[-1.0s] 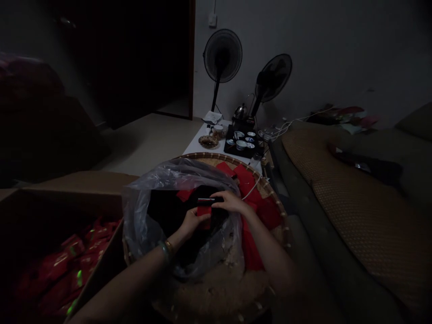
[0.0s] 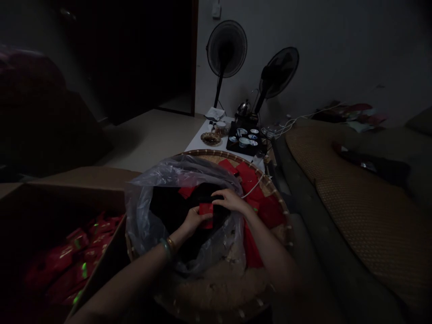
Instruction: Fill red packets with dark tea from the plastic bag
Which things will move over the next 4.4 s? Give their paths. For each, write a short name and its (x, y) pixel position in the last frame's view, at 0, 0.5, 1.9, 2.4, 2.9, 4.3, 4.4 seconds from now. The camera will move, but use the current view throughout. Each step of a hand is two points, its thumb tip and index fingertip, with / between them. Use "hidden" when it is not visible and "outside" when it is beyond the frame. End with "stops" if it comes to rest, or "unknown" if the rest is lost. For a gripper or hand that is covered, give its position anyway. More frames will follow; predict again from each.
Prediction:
red tea packet: hidden hidden (200, 222) (193, 207) (180, 203) (190, 217) (189, 216)
left hand: (213, 215)/(210, 210) (201, 200)/(212, 206) (200, 208)/(201, 210) (175, 205)/(186, 201) (182, 199)/(183, 192) (185, 221)/(184, 210) (186, 221)/(186, 220)
right hand: (213, 202)/(211, 197) (213, 201)/(211, 196) (203, 209)/(204, 212) (196, 216)/(198, 210) (178, 208)/(175, 205) (200, 218)/(196, 219) (199, 216)/(194, 215)

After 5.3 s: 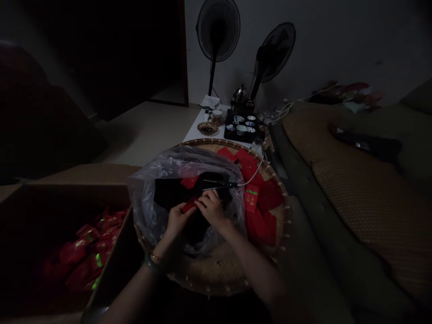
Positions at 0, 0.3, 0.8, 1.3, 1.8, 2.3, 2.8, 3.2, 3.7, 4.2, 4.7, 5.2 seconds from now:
red tea packet: (191, 206) (194, 200) (194, 198) (196, 206) (198, 209) (185, 213) (182, 215) (182, 214) (182, 214) (182, 214) (183, 214) (189, 215)
handful of dark tea leaves: hidden hidden hidden hidden hidden hidden hidden hidden (178, 187) (188, 192) (205, 206) (209, 206)
left hand: (196, 207)/(193, 209) (192, 205)/(192, 202) (189, 205)/(189, 199) (192, 211)/(192, 202) (193, 217)/(197, 201) (188, 216)/(183, 206) (187, 216)/(182, 206) (187, 215)/(182, 207) (187, 215)/(182, 207) (187, 216)/(182, 207) (188, 216)/(183, 206) (192, 219)/(188, 206)
right hand: (197, 201)/(197, 202) (201, 199)/(201, 201) (200, 200)/(199, 196) (200, 200)/(196, 204) (197, 201)/(190, 209) (194, 197)/(190, 186) (178, 193)/(167, 183) (177, 192)/(172, 184) (174, 190)/(172, 184) (185, 197)/(185, 188) (213, 195)/(203, 197) (213, 196)/(205, 199)

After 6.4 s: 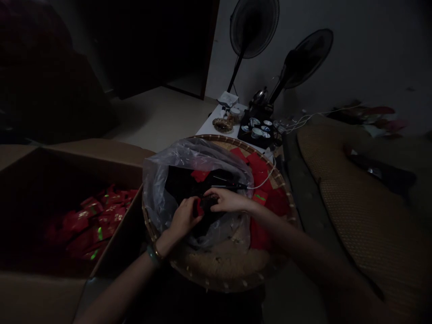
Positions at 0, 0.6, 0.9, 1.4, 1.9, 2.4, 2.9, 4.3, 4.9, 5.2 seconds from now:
right hand: (212, 210)/(203, 197) (207, 201)/(202, 196) (203, 206)/(202, 203) (207, 207)/(203, 202) (202, 208)/(200, 203) (205, 206)/(198, 202) (200, 218)/(194, 198) (207, 193)/(206, 191) (205, 206)/(198, 199) (209, 200)/(205, 193)

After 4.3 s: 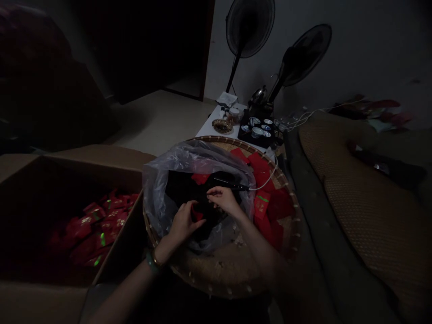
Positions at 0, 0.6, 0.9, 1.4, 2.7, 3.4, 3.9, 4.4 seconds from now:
red tea packet: (197, 214) (197, 214) (198, 215) (198, 215) (199, 215) (201, 215) (207, 214) (209, 206)
left hand: (203, 219)/(198, 204) (204, 221)/(199, 205) (204, 221)/(199, 205) (204, 220)/(199, 205) (202, 221)/(199, 205) (204, 222)/(203, 202) (208, 225)/(209, 212) (203, 217)/(206, 205)
right hand: (207, 197)/(206, 194) (205, 210)/(198, 203) (210, 203)/(206, 196) (209, 206)/(207, 203) (199, 223)/(198, 215) (205, 211)/(205, 212) (207, 206)/(210, 208) (207, 209)/(213, 194)

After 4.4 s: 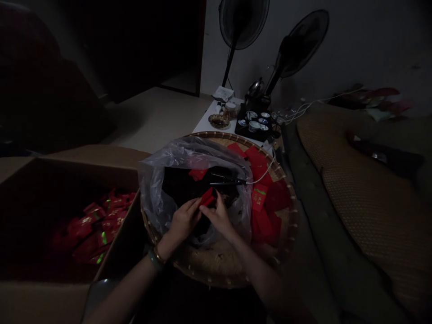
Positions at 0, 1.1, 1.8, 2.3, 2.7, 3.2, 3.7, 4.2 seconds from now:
red tea packet: (207, 201) (205, 210) (203, 218) (206, 198) (207, 193) (201, 183) (206, 187) (206, 188)
left hand: (201, 212)/(203, 200) (208, 226)/(208, 216) (215, 215)/(212, 212) (214, 196)/(214, 194) (215, 192)/(214, 188) (209, 187)/(205, 179) (210, 192)/(209, 178) (209, 194)/(210, 180)
right hand: (204, 204)/(210, 189) (213, 194)/(214, 199) (199, 195)/(208, 200) (224, 186)/(222, 172) (225, 184)/(221, 172) (227, 180)/(227, 167) (207, 194)/(207, 185) (206, 195)/(206, 191)

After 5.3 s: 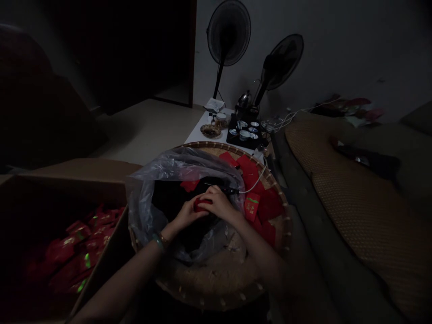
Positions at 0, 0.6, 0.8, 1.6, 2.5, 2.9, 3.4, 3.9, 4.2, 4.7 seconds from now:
left hand: (208, 214)/(206, 196) (210, 211)/(209, 208) (207, 208)/(206, 204) (213, 206)/(208, 203) (213, 208)/(210, 204) (196, 192)/(210, 196) (199, 194)/(209, 201) (198, 194)/(210, 200) (200, 195)/(212, 201) (208, 199)/(210, 200)
right hand: (198, 206)/(198, 201) (195, 192)/(200, 196) (207, 190)/(208, 179) (210, 198)/(205, 189) (208, 195)/(205, 190) (209, 192)/(207, 186) (211, 192)/(208, 184) (213, 189)/(210, 181) (209, 192)/(207, 188) (211, 189)/(212, 177)

